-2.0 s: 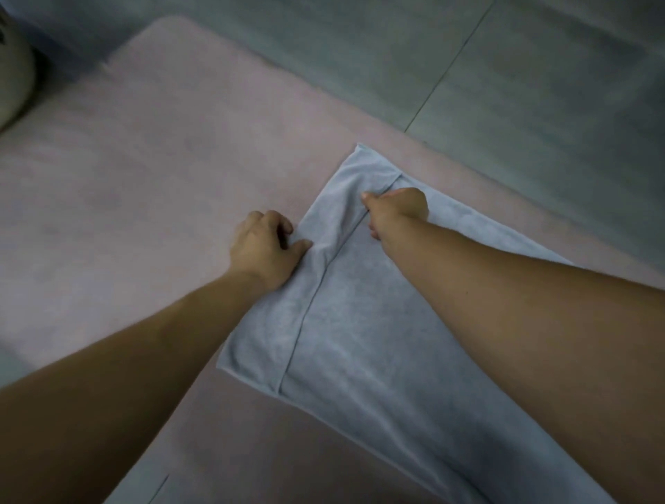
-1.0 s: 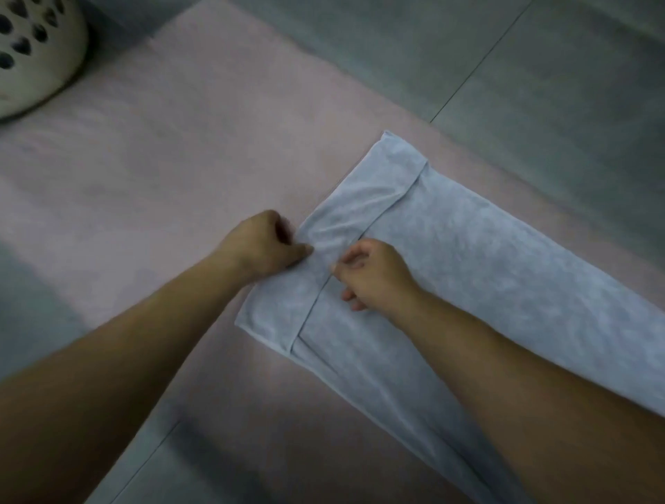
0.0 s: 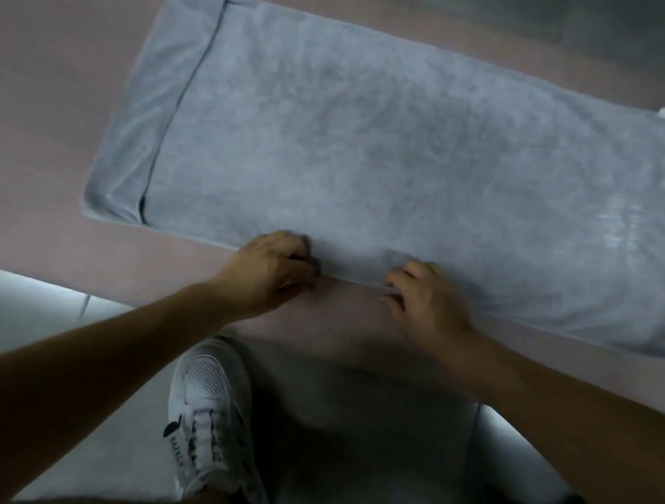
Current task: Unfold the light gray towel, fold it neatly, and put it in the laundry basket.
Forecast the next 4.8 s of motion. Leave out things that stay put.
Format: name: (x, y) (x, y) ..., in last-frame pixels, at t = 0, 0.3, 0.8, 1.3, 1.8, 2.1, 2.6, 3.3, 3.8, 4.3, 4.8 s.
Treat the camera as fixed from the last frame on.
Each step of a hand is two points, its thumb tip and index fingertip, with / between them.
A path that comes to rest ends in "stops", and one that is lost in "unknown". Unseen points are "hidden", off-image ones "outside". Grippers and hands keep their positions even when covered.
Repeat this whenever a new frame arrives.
light gray towel: (379, 166) (383, 169) (363, 155) (366, 161) (382, 165) (374, 163) (403, 184) (403, 184) (403, 182) (399, 175) (460, 190)
left hand: (311, 282)/(311, 277) (321, 283)/(317, 277) (515, 314)/(497, 314) (535, 321)/(515, 323) (559, 335)/(557, 296) (559, 341)/(559, 296) (485, 186)/(469, 175) (101, 145)/(97, 151) (93, 173)/(79, 184) (103, 185)/(87, 197) (411, 188)/(395, 191)
right hand: (390, 299)/(395, 293) (417, 313)/(411, 310) (588, 358)/(582, 357) (598, 347)/(604, 348) outside outside (565, 263)/(579, 267) (234, 52)/(243, 53) outside outside outside

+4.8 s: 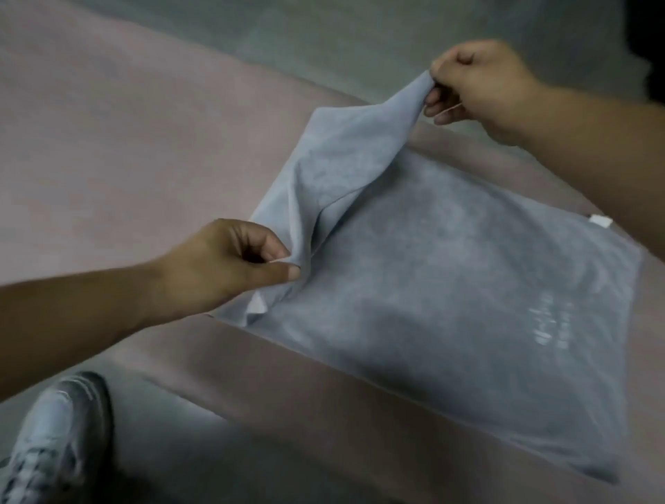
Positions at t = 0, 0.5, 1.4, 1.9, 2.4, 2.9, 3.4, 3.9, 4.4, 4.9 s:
light gray towel: (416, 265) (395, 261) (415, 276) (457, 319) (470, 288) (415, 266) (427, 270) (426, 264) (432, 274) (420, 284)
left hand: (298, 273)/(288, 274) (592, 439)/(592, 445) (512, 368)/(506, 371) (341, 329)/(327, 326) (316, 328)/(312, 342) (264, 307)/(267, 310) (453, 389)/(446, 393) (537, 436)/(528, 433) (457, 292)/(441, 285) (467, 206)/(440, 185)
right hand: (435, 73)/(429, 85) (637, 228)/(631, 218) (597, 244)/(583, 230) (403, 161)/(408, 150) (390, 134)/(403, 135) (339, 113)/(340, 102) (549, 135)/(552, 151) (597, 214)/(574, 201) (558, 248)/(567, 241) (537, 307)/(547, 304)

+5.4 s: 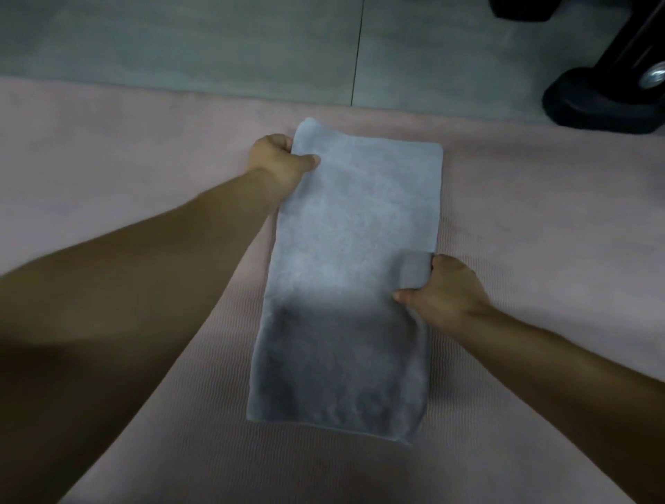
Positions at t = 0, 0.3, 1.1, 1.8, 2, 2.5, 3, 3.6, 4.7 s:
light gray towel: (348, 270) (345, 267) (322, 241) (324, 208) (326, 210) (328, 238) (326, 238) (319, 237) (327, 193)
left hand: (318, 156)/(301, 156) (296, 151)/(284, 156) (202, 210)/(161, 198) (218, 157)/(206, 162) (225, 170)/(200, 186) (211, 250)/(182, 253) (277, 324)/(282, 296) (284, 321)/(285, 283) (271, 173)/(241, 159)
right hand: (390, 289)/(413, 266) (398, 287)/(400, 286) (419, 213)/(424, 218) (438, 171)/(437, 195) (432, 211)/(437, 224) (446, 264)/(463, 252) (389, 339)/(392, 316) (405, 306)/(408, 308) (337, 200)/(343, 169)

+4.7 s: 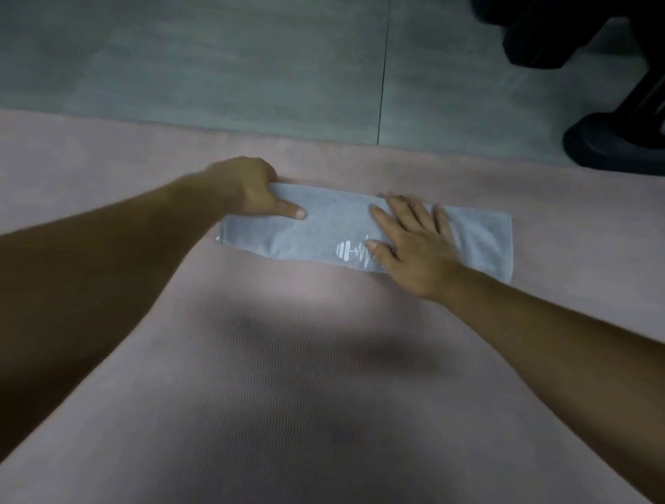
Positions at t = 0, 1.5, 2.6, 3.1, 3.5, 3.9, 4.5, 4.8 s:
light gray towel: (359, 231) (364, 230) (403, 217) (418, 232) (412, 233) (400, 240) (495, 236) (490, 243)
left hand: (304, 211)/(272, 196) (275, 218)/(243, 195) (401, 231)/(395, 197) (360, 214)/(331, 198) (367, 222)/(356, 228) (360, 225)/(349, 230) (472, 218)/(464, 191) (495, 205)/(456, 212)
right hand: (370, 239)/(373, 207) (448, 235)/(448, 204) (383, 255)/(415, 159) (418, 265)/(415, 225) (396, 266)/(410, 222) (377, 259)/(381, 230) (519, 234)/(502, 237) (517, 238)/(495, 274)

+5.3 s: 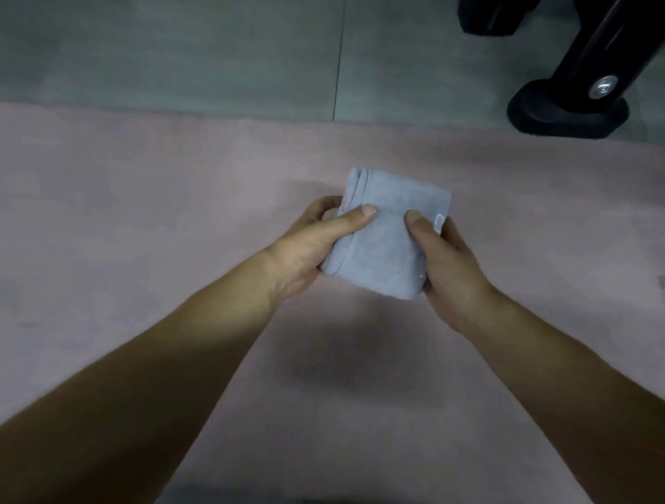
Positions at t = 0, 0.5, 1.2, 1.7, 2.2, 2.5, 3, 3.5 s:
light gray towel: (387, 234) hidden hidden hidden outside outside outside outside

